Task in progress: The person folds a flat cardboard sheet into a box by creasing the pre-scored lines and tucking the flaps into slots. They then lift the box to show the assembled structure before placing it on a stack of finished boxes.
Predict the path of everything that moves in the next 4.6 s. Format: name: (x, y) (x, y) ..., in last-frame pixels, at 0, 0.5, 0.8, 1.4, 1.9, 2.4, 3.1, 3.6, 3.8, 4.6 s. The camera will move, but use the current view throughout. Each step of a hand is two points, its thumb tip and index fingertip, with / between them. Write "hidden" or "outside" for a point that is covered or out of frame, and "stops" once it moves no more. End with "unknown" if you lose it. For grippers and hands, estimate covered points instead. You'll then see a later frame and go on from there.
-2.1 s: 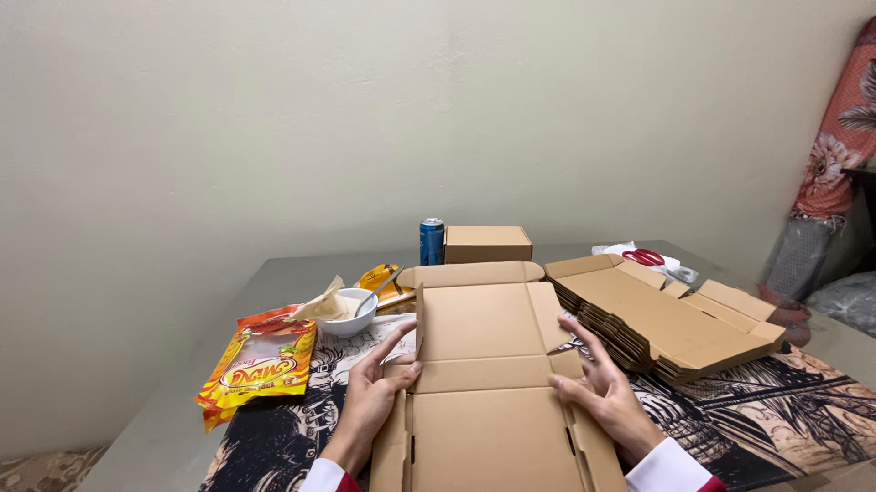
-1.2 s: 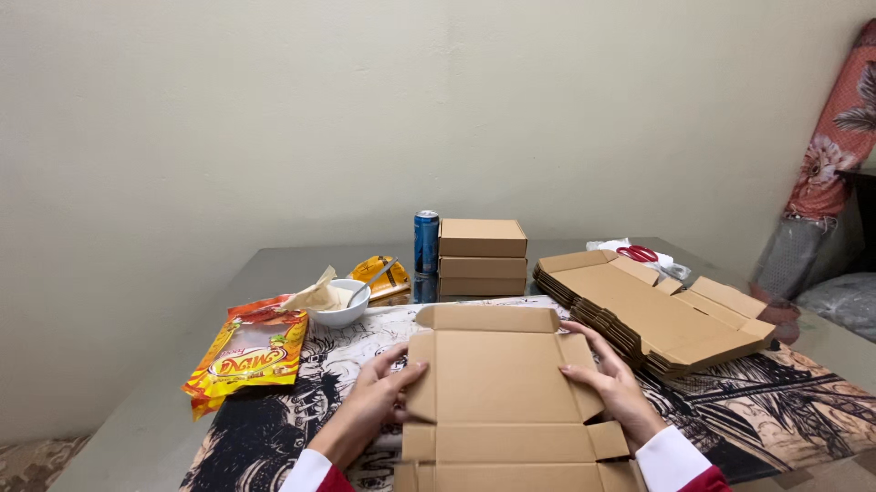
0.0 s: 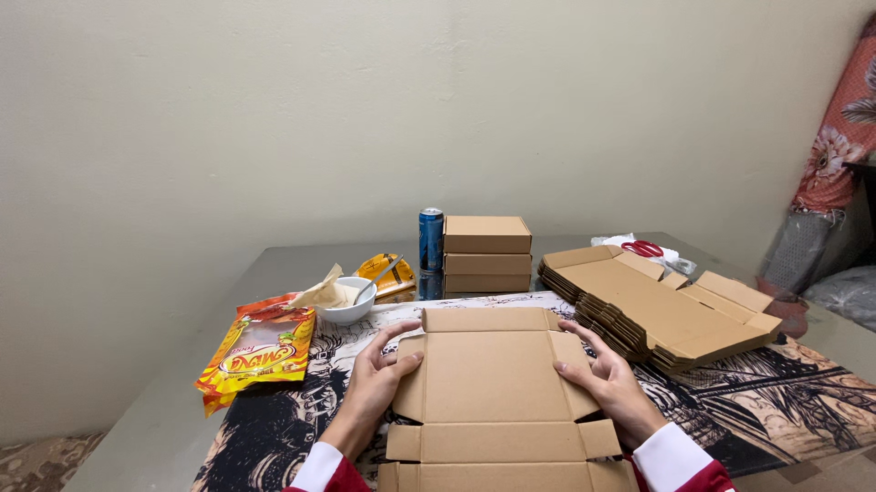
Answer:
brown foldable cardboard box: (498, 424) (497, 435) (488, 419) (471, 377) (483, 371) (493, 376) (481, 361) (487, 361) (476, 347) (491, 310)
left hand: (421, 355)/(416, 322) (426, 361)/(404, 332) (400, 355)/(383, 326) (381, 339)/(368, 323) (422, 350)/(426, 352) (440, 373)/(449, 364) (436, 363)/(436, 351) (447, 373)/(455, 374) (428, 352)/(433, 350) (445, 365)/(437, 300)
right hand: (560, 365)/(559, 322) (554, 369)/(553, 321) (578, 343)/(568, 319) (494, 398)/(482, 360) (470, 407)/(462, 362) (472, 377)/(470, 354) (510, 377)/(500, 347) (509, 370)/(507, 346) (517, 357)/(513, 331) (519, 335)/(520, 315)

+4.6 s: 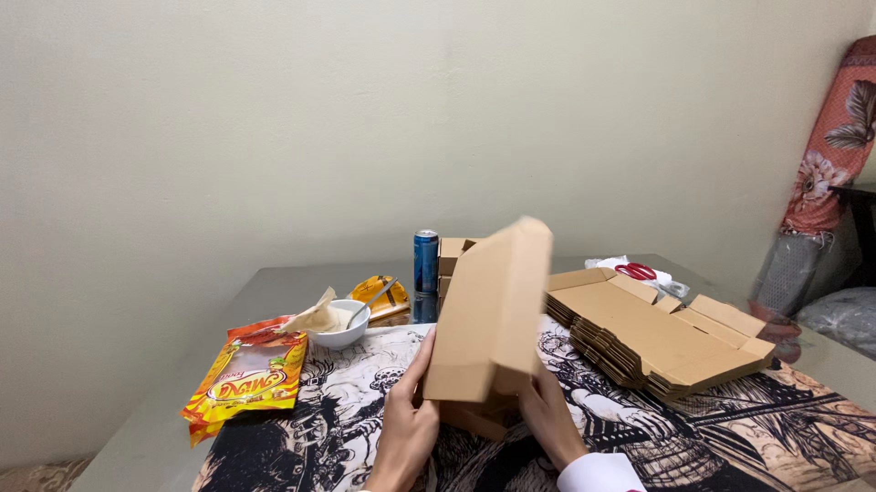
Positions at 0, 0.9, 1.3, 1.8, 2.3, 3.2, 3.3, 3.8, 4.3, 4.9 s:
brown foldable cardboard box: (486, 335) (480, 352) (467, 350) (439, 334) (459, 320) (445, 303) (444, 303) (465, 302) (423, 317) (454, 321)
left hand: (439, 392)/(431, 325) (464, 410)/(428, 330) (440, 387)/(415, 331) (399, 349)/(398, 343) (435, 361)/(434, 345) (415, 352)/(411, 340) (412, 352)/(406, 343) (454, 356)/(415, 376) (455, 374)/(463, 375) (449, 369)/(460, 374)
right hand: (514, 361)/(515, 339) (525, 349)/(523, 322) (516, 366)/(521, 318) (504, 382)/(519, 323) (511, 365)/(523, 328) (514, 368)/(521, 321) (518, 362)/(516, 319) (512, 364)/(529, 312) (502, 381)/(501, 326) (486, 401)/(481, 365)

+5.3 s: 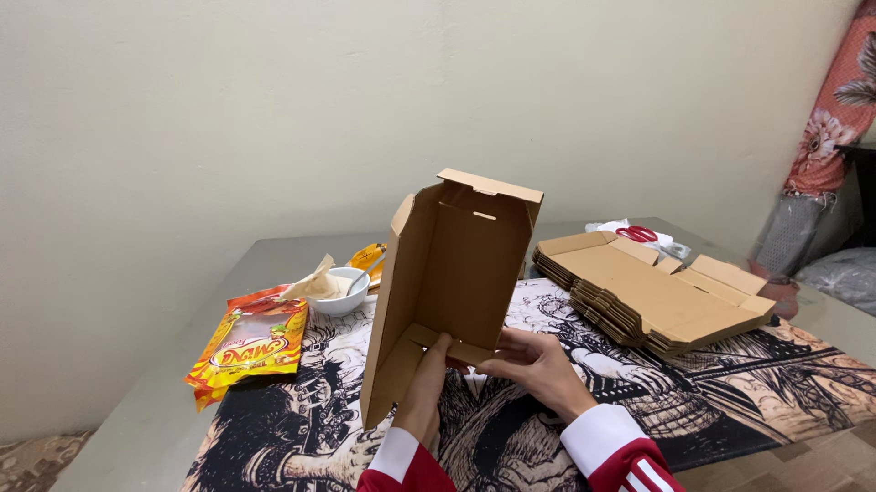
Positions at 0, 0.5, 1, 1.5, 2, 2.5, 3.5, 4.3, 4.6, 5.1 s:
brown foldable cardboard box: (446, 284) (453, 277) (476, 268) (470, 312) (474, 311) (504, 285) (479, 283) (552, 301) (562, 304) (487, 291)
left hand: (446, 336)/(459, 358) (453, 337)/(469, 355) (441, 319)/(438, 308) (398, 321)/(413, 322) (405, 342)/(400, 328) (466, 337)/(444, 312) (462, 337)/(479, 343) (513, 383)/(501, 379) (514, 377)/(503, 381) (517, 347)/(506, 369)
right hand: (479, 370)/(474, 333) (482, 362)/(478, 336) (496, 347)/(480, 334) (548, 327)/(540, 303) (562, 339)/(518, 345) (523, 325)/(522, 306) (520, 334)/(518, 307) (514, 336)/(511, 324) (511, 337)/(509, 330) (518, 326)/(516, 309)

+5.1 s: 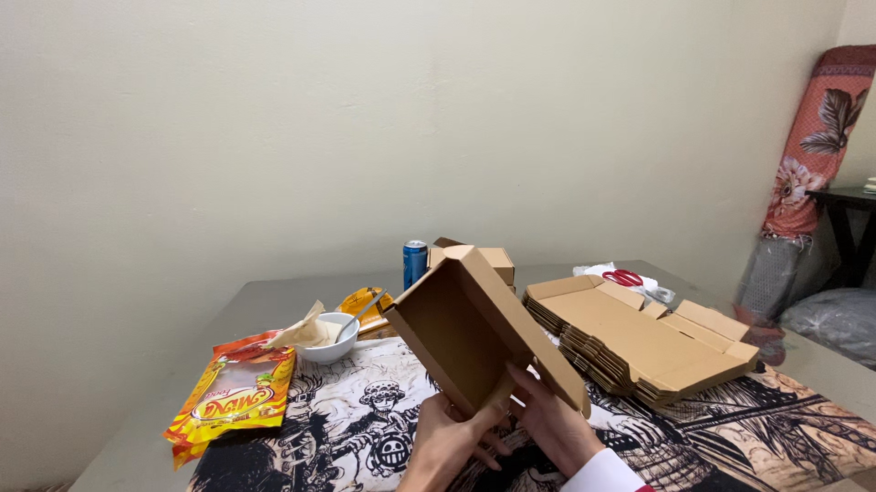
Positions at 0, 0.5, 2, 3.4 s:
brown foldable cardboard box: (482, 335) (490, 375) (473, 361) (475, 396)
left hand: (513, 393)/(502, 416) (405, 362)/(419, 370) (422, 375)/(400, 356) (425, 382)/(410, 342)
right hand: (513, 370)/(511, 352) (558, 361)/(544, 360) (532, 367)/(539, 343) (524, 370)/(524, 336)

